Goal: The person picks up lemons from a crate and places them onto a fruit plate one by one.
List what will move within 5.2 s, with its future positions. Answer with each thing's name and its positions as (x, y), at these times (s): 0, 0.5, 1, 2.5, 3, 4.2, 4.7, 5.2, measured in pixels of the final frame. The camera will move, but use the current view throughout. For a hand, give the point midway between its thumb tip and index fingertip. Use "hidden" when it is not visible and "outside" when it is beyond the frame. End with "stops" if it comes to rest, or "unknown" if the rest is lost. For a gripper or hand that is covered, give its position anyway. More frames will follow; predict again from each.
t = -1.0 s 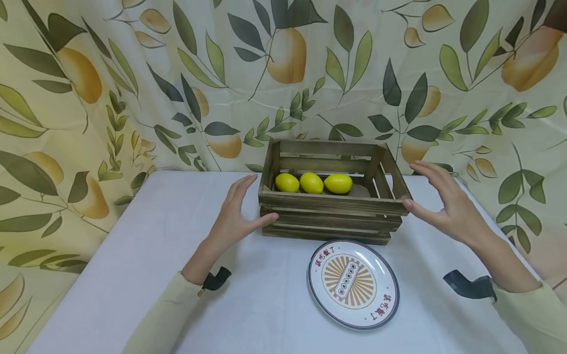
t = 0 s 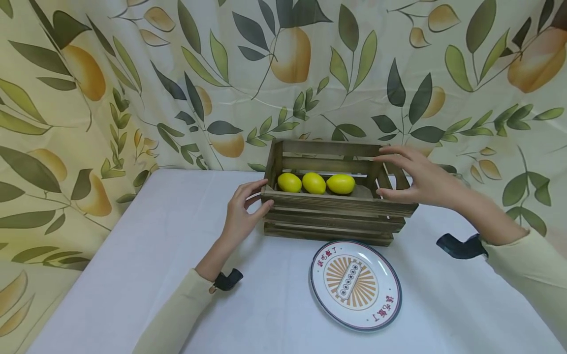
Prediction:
right hand: (387, 178) (378, 167) (364, 157) (343, 171) (344, 185) (350, 195) stops

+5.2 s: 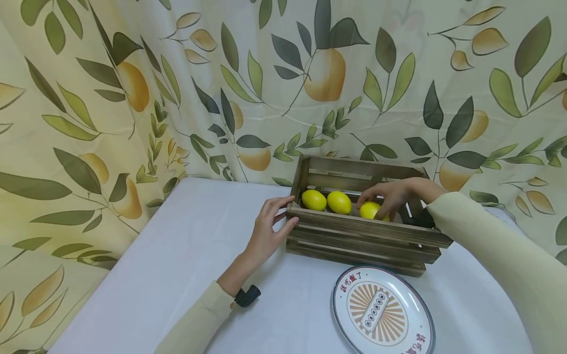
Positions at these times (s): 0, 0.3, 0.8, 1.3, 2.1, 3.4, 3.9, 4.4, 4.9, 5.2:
yellow lemon: (373, 211) (374, 206) (380, 197) (388, 197) (401, 237) (385, 297) (382, 297) (381, 294) (389, 284) (385, 284)
right hand: (376, 214) (376, 207) (382, 198) (390, 197) (405, 241) (389, 302) (385, 300) (387, 295) (401, 285) (406, 277)

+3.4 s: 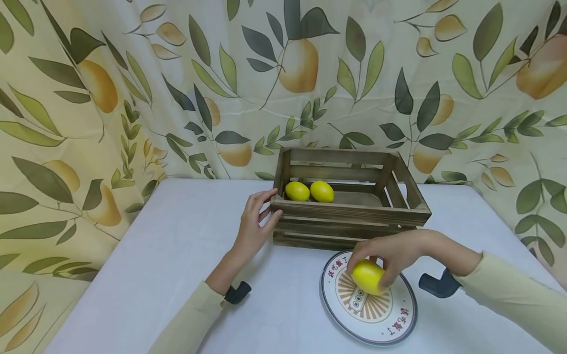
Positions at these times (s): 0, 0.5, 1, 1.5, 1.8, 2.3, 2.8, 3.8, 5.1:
yellow lemon: (369, 276) (367, 277) (366, 274) (372, 264) stops
right hand: (373, 281) (370, 279) (371, 274) (383, 263) (387, 255) (385, 225) (372, 189) (327, 169) (333, 196)

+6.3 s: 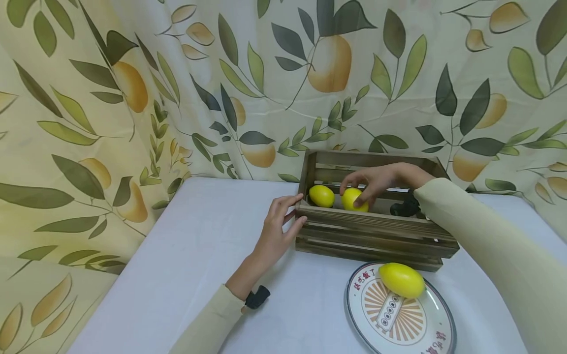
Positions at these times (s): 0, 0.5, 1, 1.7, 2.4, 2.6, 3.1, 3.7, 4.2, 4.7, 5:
yellow lemon: (355, 200) (363, 194) (376, 182) (383, 238) (374, 286) (372, 288) stops
right hand: (359, 201) (368, 195) (383, 179) (394, 243) (382, 291) (378, 296) (378, 305) (375, 294) (376, 284) (379, 240) (375, 201)

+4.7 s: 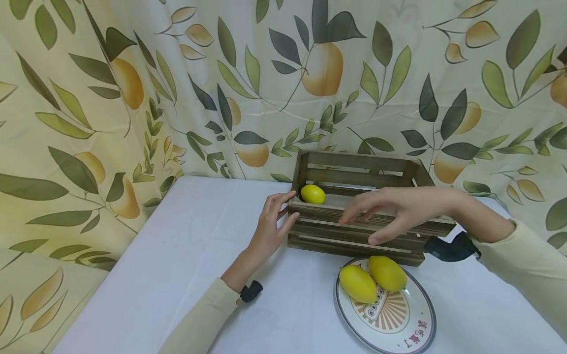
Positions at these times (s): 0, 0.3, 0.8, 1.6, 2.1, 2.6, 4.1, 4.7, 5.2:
yellow lemon: (313, 194) (313, 194) (313, 194) (313, 194) (313, 196) (318, 197) (318, 189) (330, 174) (339, 184)
right hand: (366, 233) (363, 197) (343, 168) (320, 184) (321, 193) (322, 198) (323, 188) (337, 175) (351, 186)

